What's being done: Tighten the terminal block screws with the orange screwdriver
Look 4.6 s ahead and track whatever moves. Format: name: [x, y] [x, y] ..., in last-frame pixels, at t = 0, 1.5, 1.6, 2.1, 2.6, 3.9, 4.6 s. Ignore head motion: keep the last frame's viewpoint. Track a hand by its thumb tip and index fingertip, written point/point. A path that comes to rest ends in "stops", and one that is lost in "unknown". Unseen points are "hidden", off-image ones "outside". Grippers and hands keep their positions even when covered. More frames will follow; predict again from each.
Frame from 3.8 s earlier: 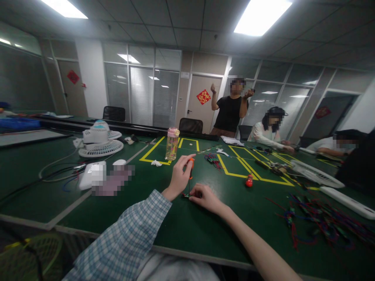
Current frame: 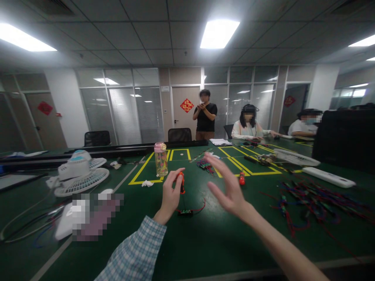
right hand: [208, 186]/[205, 167] [187, 217]/[180, 212] stops

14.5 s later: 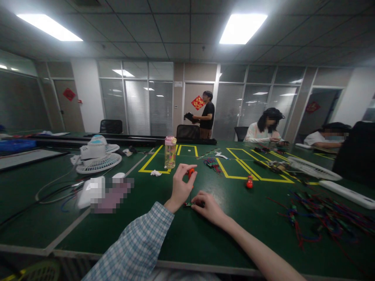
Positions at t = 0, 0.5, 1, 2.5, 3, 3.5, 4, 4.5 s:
left hand: [195, 172]/[197, 167] [191, 170]/[196, 163] [192, 170]/[197, 166] [188, 169]/[195, 164] [195, 173]/[198, 166] [197, 174]/[197, 170] [195, 172]/[196, 167] [192, 171]/[195, 164]

